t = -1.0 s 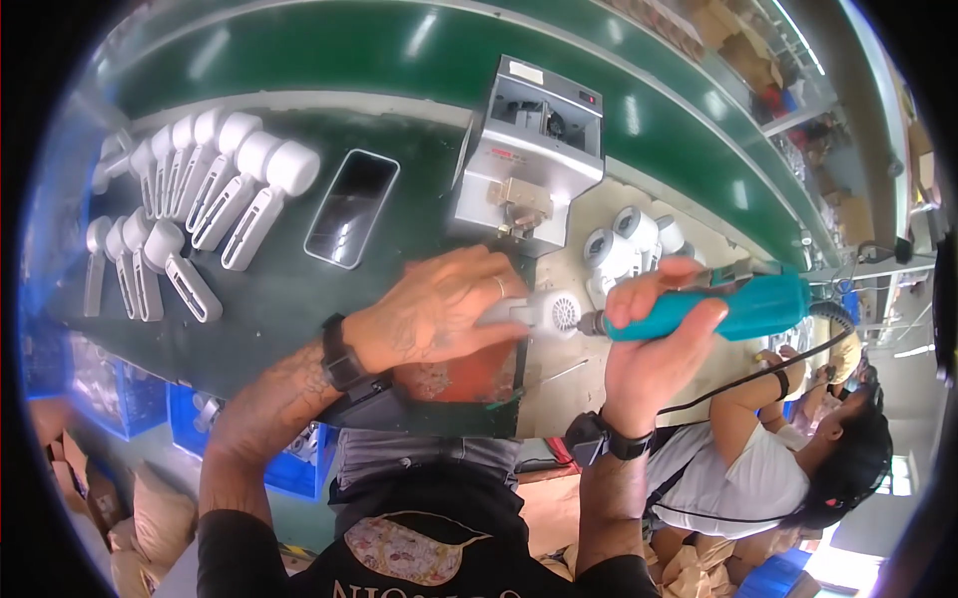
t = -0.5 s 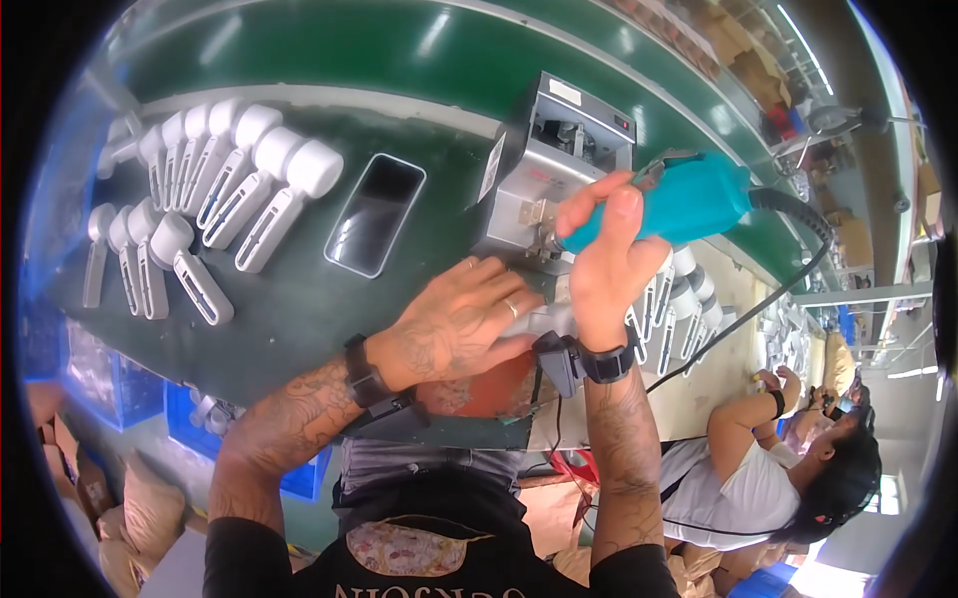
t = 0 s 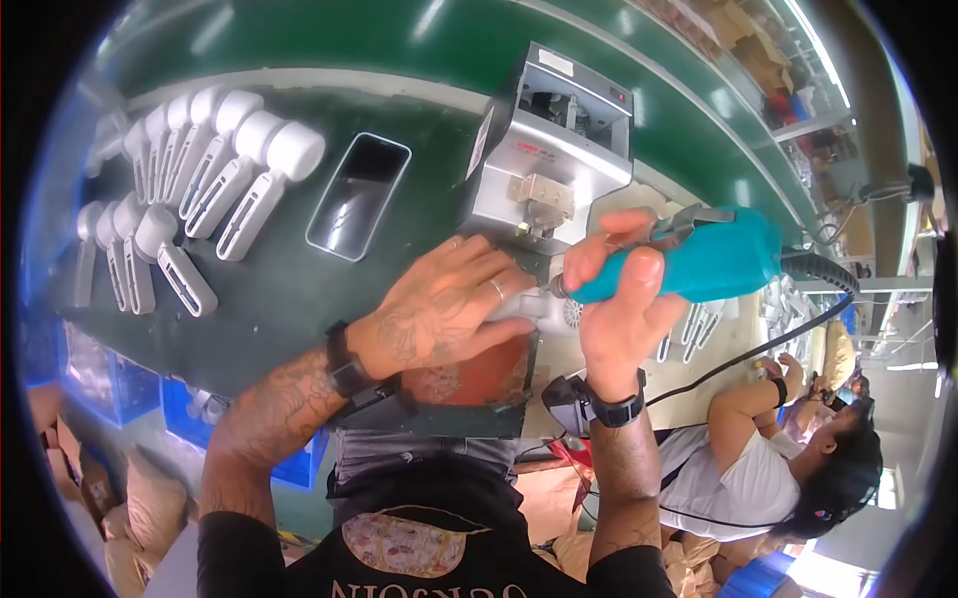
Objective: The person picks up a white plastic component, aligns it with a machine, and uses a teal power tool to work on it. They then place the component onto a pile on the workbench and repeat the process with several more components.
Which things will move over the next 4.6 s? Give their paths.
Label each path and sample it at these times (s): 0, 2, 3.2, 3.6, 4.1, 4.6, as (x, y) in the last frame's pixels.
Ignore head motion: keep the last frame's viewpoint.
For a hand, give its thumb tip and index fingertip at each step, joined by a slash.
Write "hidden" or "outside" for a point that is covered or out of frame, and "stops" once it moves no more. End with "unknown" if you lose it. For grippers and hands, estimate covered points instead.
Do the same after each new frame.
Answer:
teal electric screwdriver: (681, 265) (686, 316) (696, 413) (705, 455) (688, 400) (729, 380)
white handheld fan: (534, 309) (539, 305) (96, 294) (118, 291) stops
white handheld fan: (626, 288) (626, 288) (626, 288) (645, 297) (668, 311) (574, 325)
left hand: (519, 325)/(526, 285) (516, 317)/(534, 280) (105, 315)/(94, 299) (614, 337)/(621, 291) (606, 345)/(629, 316) (534, 326)/(551, 300)
right hand: (654, 259)/(611, 223) (621, 318)/(597, 292) (699, 436)/(647, 372) (689, 483)/(655, 416) (664, 419)/(635, 364) (720, 390)/(676, 324)

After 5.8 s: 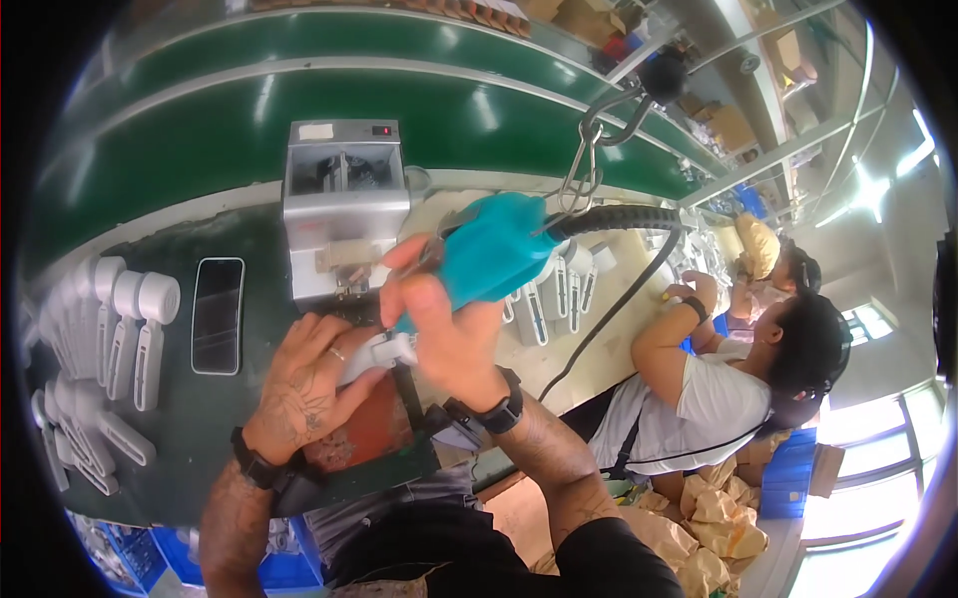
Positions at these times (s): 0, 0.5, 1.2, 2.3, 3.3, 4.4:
teal electric screwdriver: (479, 262) (480, 263) (454, 263) (475, 307) (539, 319) (570, 325)
white handheld fan: (382, 353) (376, 353) (372, 355) (366, 354) (406, 407) hidden
bunch of white handheld fans: (90, 425) (90, 425) (90, 425) (90, 425) hidden (74, 438)
left hand: (371, 376)/(369, 334) (375, 371)/(369, 333) (377, 372)/(367, 336) (361, 370)/(363, 335) (352, 419)/(352, 388) (101, 435)/(79, 430)
right hand: (402, 288)/(398, 259) (434, 283)/(409, 251) (403, 282)/(393, 280) (432, 328)/(408, 292) (498, 336)/(470, 318) (522, 353)/(536, 330)

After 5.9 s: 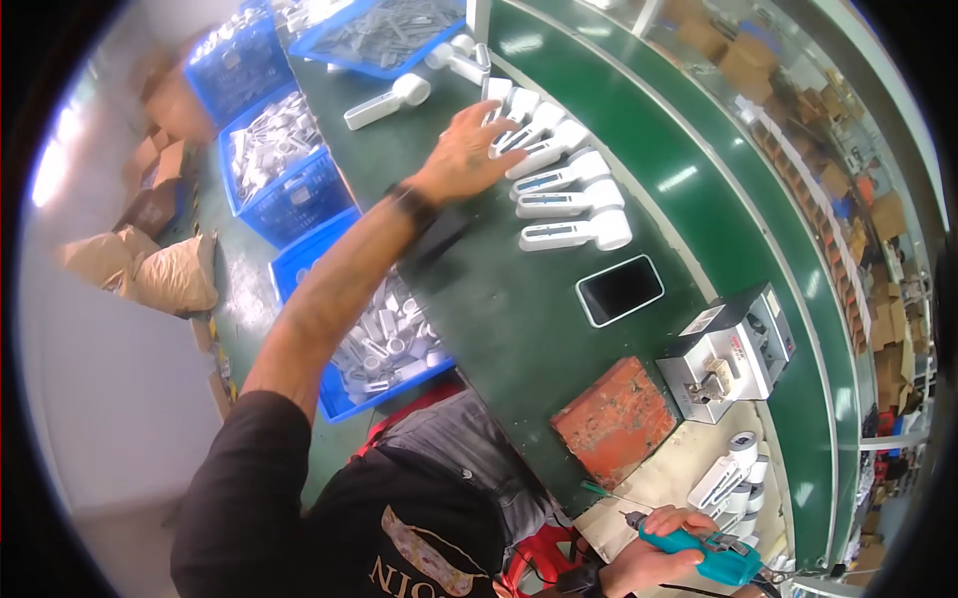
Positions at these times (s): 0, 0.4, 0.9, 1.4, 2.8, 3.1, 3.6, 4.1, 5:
teal electric screwdriver: (704, 552) (701, 552) (714, 541) (702, 569) (707, 596) (724, 561) (808, 445) (787, 405) (766, 446)
bunch of white handheld fans: (527, 127) (512, 130) (334, 229) hidden hidden hidden hidden hidden hidden
bunch of three white handheld fans: (576, 203) (576, 203) (576, 203) (555, 198) hidden hidden hidden hidden hidden
white handheld fan: hidden hidden hidden hidden (740, 474) (700, 480) (675, 450) (672, 435) (674, 434)
left hand: (518, 163)/(513, 131) (512, 168)/(495, 130) (365, 228)/(335, 189) (534, 236)/(524, 188) (719, 480)/(726, 459) (672, 478)/(687, 462) (652, 448)/(672, 429) (647, 435)/(668, 418) (651, 439)/(669, 418)
right hand: (702, 564)/(692, 518) (704, 563)/(691, 517) (710, 553)/(700, 507) (703, 578)/(693, 530) (692, 597)/(693, 558) (715, 562)/(709, 524) (811, 429)/(790, 399) (776, 387)/(757, 376) (752, 428)/(733, 421)

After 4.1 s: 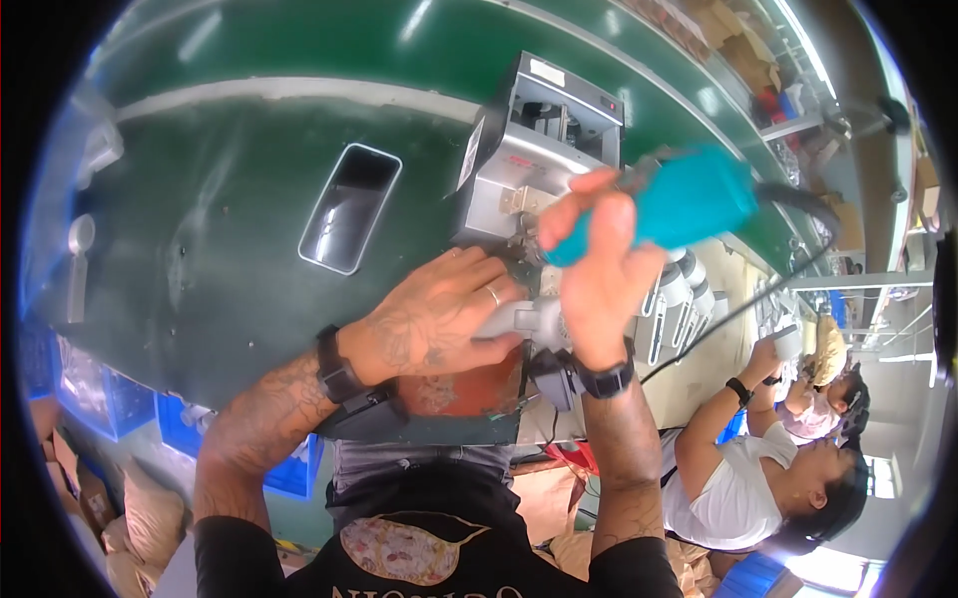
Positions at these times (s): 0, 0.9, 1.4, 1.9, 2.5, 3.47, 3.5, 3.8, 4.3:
teal electric screwdriver: (662, 209) (663, 284) (669, 203) (693, 330) (594, 306) (713, 435) (713, 435) (703, 446) (694, 384)
white handheld fan: (530, 320) (531, 318) (531, 318) (534, 315) (488, 316) (208, 193) stops
white handheld fan: (678, 278) (678, 278) (678, 278) (678, 278) (678, 278) (678, 278) (678, 278) (658, 260) (638, 333)
left hand: (505, 334)/(512, 300) (513, 334)/(513, 300) (510, 337)/(512, 303) (510, 326)/(514, 297) (494, 327)/(516, 291) (377, 229)/(369, 190) (492, 267)/(486, 229) (652, 274)/(638, 240) (606, 340)/(605, 318)
right hand: (626, 201)/(587, 190) (625, 283)/(594, 266) (638, 184)/(600, 176) (668, 336)/(620, 274) (542, 321)/(556, 296) (699, 455)/(669, 395) (699, 455)/(669, 395) (685, 472)/(660, 409) (674, 390)/(652, 352)

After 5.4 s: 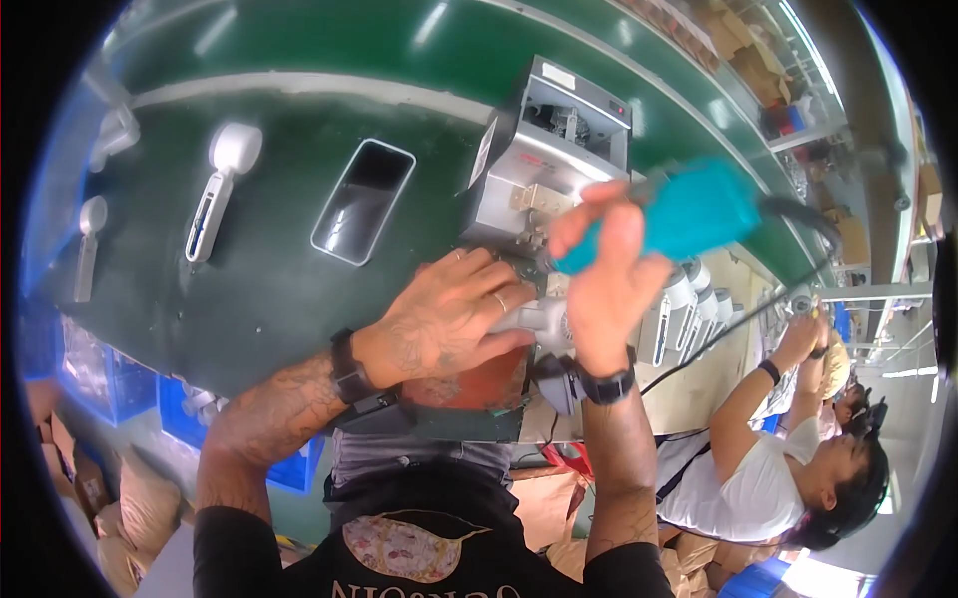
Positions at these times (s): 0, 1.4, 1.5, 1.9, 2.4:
teal electric screwdriver: (666, 221) (685, 209) (682, 209) (697, 332) (673, 344)
right hand: (643, 211)/(603, 197) (655, 187)/(613, 176) (652, 185)/(609, 180) (689, 334)/(633, 278) (633, 345)/(603, 310)

